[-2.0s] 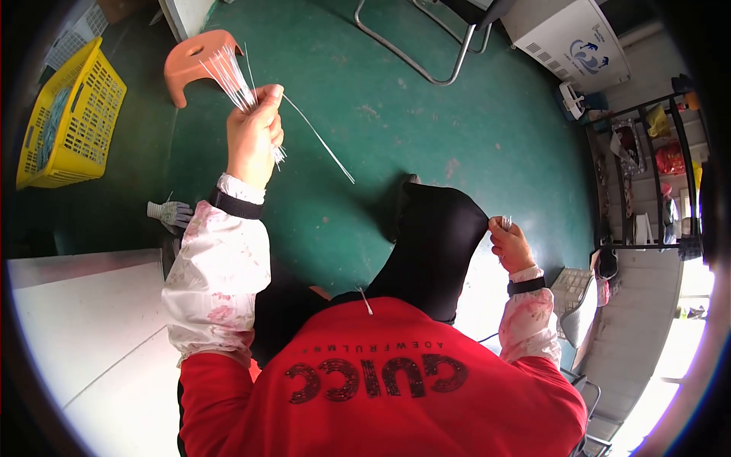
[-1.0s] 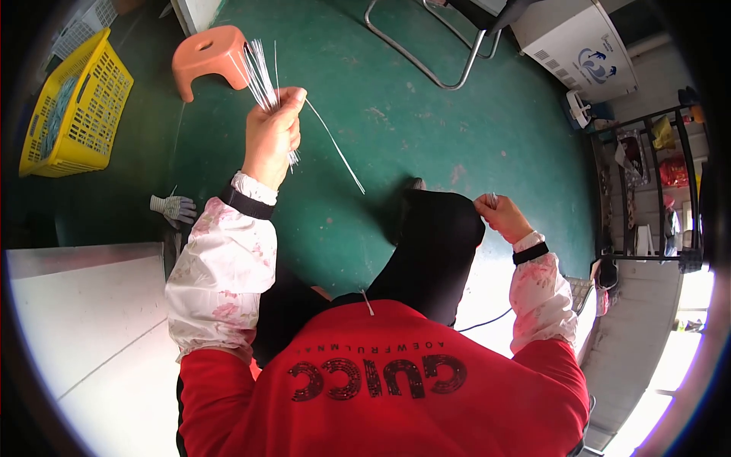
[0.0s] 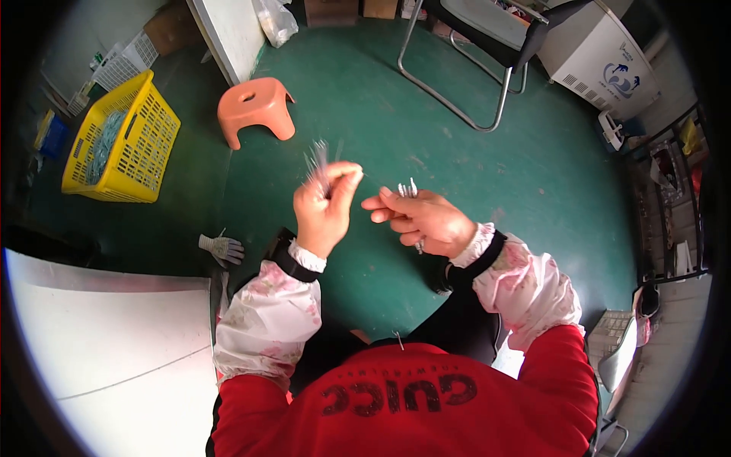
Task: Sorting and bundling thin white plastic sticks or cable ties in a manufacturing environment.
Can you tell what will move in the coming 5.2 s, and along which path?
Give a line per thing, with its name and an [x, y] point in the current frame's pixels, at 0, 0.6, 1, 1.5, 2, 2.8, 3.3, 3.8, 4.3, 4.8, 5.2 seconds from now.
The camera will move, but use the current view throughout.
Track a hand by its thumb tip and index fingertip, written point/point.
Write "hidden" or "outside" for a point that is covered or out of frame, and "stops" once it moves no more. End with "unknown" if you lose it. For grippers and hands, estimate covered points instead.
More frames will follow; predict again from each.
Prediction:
bundle of long white ties: [322, 185] [346, 196] [357, 182] [372, 183] [414, 167] [352, 170] [349, 170] [334, 166] [314, 160] [314, 165] [315, 166]
bunch of short folded white ties: [412, 208] [417, 157] [429, 165] [435, 166] [431, 159] [425, 147] [424, 152] [420, 166] [405, 179] [400, 189] [398, 186]
thin white tie strand: [379, 185] [390, 170] [406, 154] hidden hidden [397, 138] [402, 145] [391, 166] [369, 167] [364, 177] [364, 177]
left hand: [353, 172]/[353, 169] [378, 201]/[380, 198] [384, 193]/[385, 191] [394, 193]/[393, 194] [422, 176]/[419, 174] [378, 166]/[381, 171] [378, 166]/[381, 170] [361, 157]/[366, 159] [344, 149]/[350, 156] [345, 154]/[351, 158] [344, 155]/[352, 160]
right hand: [387, 193]/[369, 208] [398, 149]/[389, 163] [415, 158]/[407, 167] [419, 159]/[408, 165] [437, 147]/[420, 150] [410, 141]/[406, 147] [409, 148]/[407, 155] [401, 166]/[403, 175] [384, 180]/[385, 188] [381, 193]/[382, 201] [379, 195]/[379, 204]

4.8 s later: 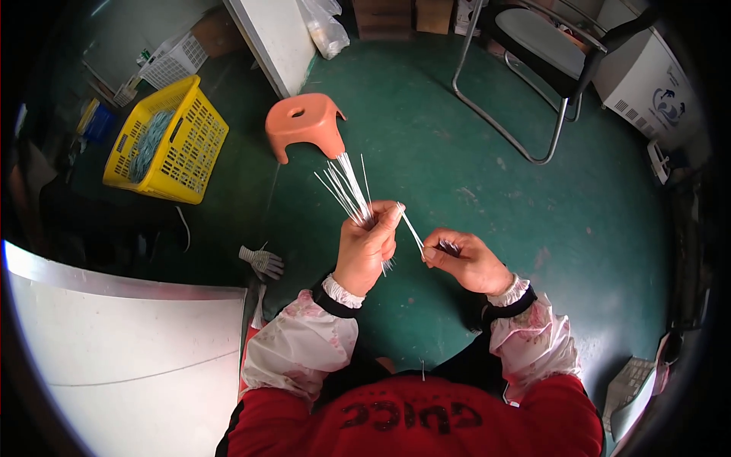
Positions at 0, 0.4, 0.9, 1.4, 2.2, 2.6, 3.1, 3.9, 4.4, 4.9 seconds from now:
bundle of long white ties: [362, 216] [363, 218] [355, 218] [379, 224] [387, 228] [387, 232] [384, 232] [388, 242] [380, 238] [391, 240]
bunch of short folded white ties: [449, 247] [447, 244] [452, 236] [453, 240] [457, 240] [459, 242] [457, 243] [451, 263] [453, 261] [458, 256]
thin white tie strand: [413, 232] [413, 233] [408, 214] [407, 217] [410, 217] [414, 221] [411, 221] [411, 226] [407, 225] [424, 223]
left hand: [395, 209]/[402, 211] [394, 210]/[402, 213] [382, 203]/[390, 195] [417, 225]/[420, 235] [417, 224]/[423, 234] [416, 226]/[422, 240] [419, 225]/[424, 237] [419, 237]/[419, 250] [415, 237]/[420, 245] [426, 240]/[428, 248]
right hand: [428, 250]/[429, 256] [426, 252]/[426, 259] [428, 236]/[426, 243] [427, 238]/[431, 245] [434, 239]/[429, 233] [436, 246]/[432, 241] [433, 243]/[430, 240] [433, 253]/[431, 249] [428, 254]/[429, 263] [428, 256]/[435, 260]

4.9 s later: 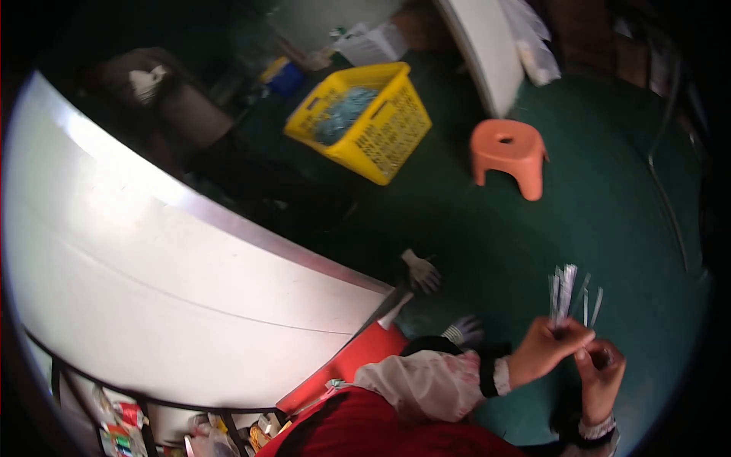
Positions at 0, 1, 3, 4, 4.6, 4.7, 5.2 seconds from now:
bundle of long white ties: [559, 319] [549, 303] [539, 282] [561, 296] [572, 309] [572, 310] [559, 296]
bunch of short folded white ties: [601, 359] [599, 353] [597, 349] [585, 345] [603, 324] [609, 322] [608, 329]
thin white tie strand: [592, 314] [579, 318] [576, 318] hidden hidden hidden hidden
thin white tie strand: hidden hidden hidden hidden hidden [596, 297] [575, 345]
left hand: [587, 333]/[583, 341] [578, 314]/[575, 322] [572, 286]/[570, 295] [582, 306]/[576, 318] [578, 308]/[578, 329] [580, 310]/[577, 335] [581, 295]/[586, 304]
right hand: [579, 349]/[581, 354] [576, 345]/[570, 351] [575, 345]/[574, 353] [593, 312]/[572, 329] [590, 303]/[579, 309] [597, 300]/[587, 307] [595, 317]/[584, 322]

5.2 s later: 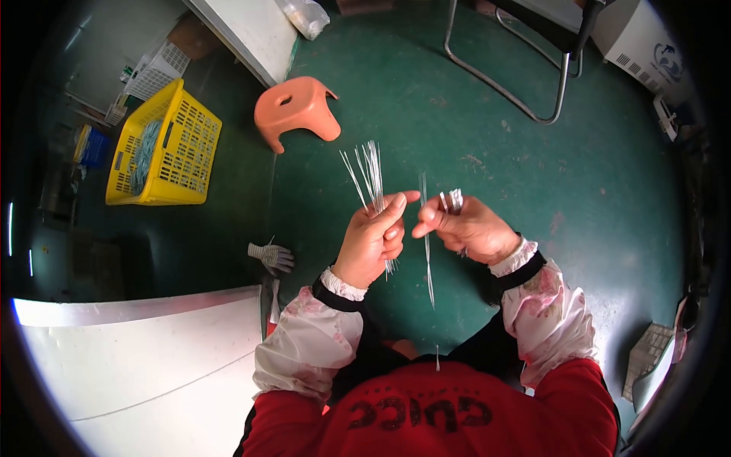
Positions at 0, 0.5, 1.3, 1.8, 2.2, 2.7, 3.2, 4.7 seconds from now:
bundle of long white ties: [377, 209] [368, 205] [354, 210] [374, 226] [343, 205] [344, 209] [338, 205] [364, 214]
bunch of short folded white ties: [456, 210] [448, 217] [452, 212] [460, 211] [439, 232] [436, 238] [446, 222] [444, 229]
thin white tie strand: [427, 242] [430, 253] [400, 209] [432, 197] [400, 217] [399, 230] [395, 203] [390, 193]
left hand: [399, 196]/[415, 201] [394, 196]/[403, 183] [388, 198]/[388, 193] [417, 227]/[417, 220] [373, 193]/[385, 198] [377, 197]/[388, 203] [365, 186]/[375, 177] [403, 204]/[407, 207]
right hand: [429, 207]/[424, 217] [419, 217]/[413, 228] [427, 206]/[418, 221] [437, 194]/[430, 209] [413, 242]/[413, 253] [412, 254]/[412, 263] [419, 220]/[418, 229] [420, 222]/[425, 211]

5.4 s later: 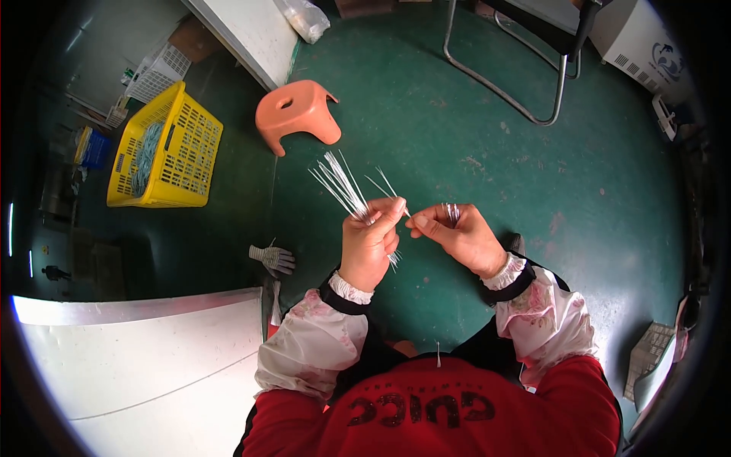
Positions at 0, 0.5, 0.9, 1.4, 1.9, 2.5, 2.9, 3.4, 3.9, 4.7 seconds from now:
bundle of long white ties: [362, 214] [357, 212] [344, 207] [352, 208] [394, 214] [402, 219] [405, 220] [388, 211] [378, 212] [290, 200]
bunch of short folded white ties: [452, 216] [443, 220] [445, 218] [450, 216] [459, 204] [462, 205] [482, 191] [452, 217] [451, 217] [448, 223]
thin white tie strand: [394, 198] [398, 209] [397, 214] [410, 230] hidden hidden hidden hidden hidden hidden
thin white tie strand: hidden hidden hidden hidden hidden [435, 195] [444, 187] [429, 254] [436, 245] [368, 203]
left hand: [400, 203]/[403, 208] [386, 198]/[394, 207] [376, 194]/[382, 195] [387, 200]/[391, 205] [404, 208]/[422, 222] [411, 216]/[433, 226] [418, 218]/[431, 236] [404, 204]/[425, 204] [411, 210]/[418, 207] [311, 177]/[318, 178]
right hand: [417, 219]/[415, 224] [413, 232]/[412, 238] [415, 228]/[413, 236] [430, 199]/[416, 228] [427, 193]/[425, 207] [428, 195]/[427, 210] [451, 175]/[444, 187] [425, 223]/[422, 240] [421, 217]/[416, 236] [422, 233]/[419, 243]

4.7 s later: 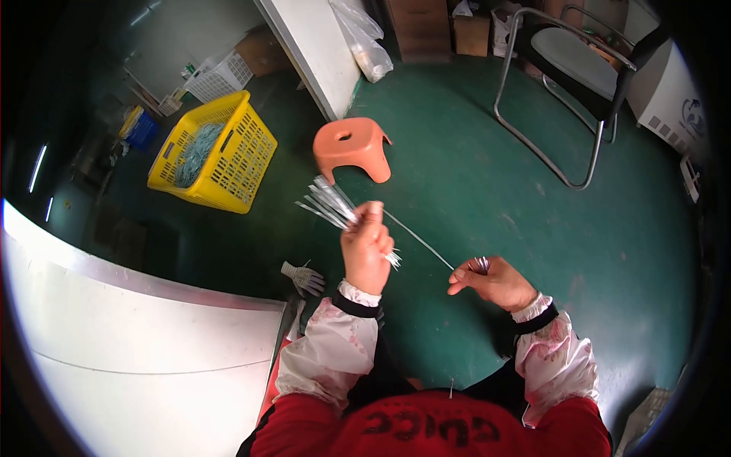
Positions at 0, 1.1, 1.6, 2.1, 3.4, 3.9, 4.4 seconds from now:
bundle of long white ties: [352, 223] [397, 235] [436, 269] [402, 240] [402, 238] [402, 239] [417, 247]
bunch of short folded white ties: [482, 266] [479, 273] [511, 249] [490, 267] [485, 256] [477, 264] [478, 261]
thin white tie strand: [418, 239] [444, 251] [483, 250] [450, 247] [448, 244] [444, 241] [444, 235]
left hand: [374, 207]/[380, 209] [423, 228]/[431, 230] [465, 278]/[465, 275] [431, 234]/[437, 237] [430, 230]/[432, 234] [426, 226]/[434, 225] [449, 243]/[450, 248]
right hand: [459, 272]/[454, 281] [459, 270]/[454, 280] [498, 229]/[488, 240] [467, 263]/[463, 278] [469, 254]/[463, 268] [465, 259]/[464, 260] [464, 256]/[464, 258]

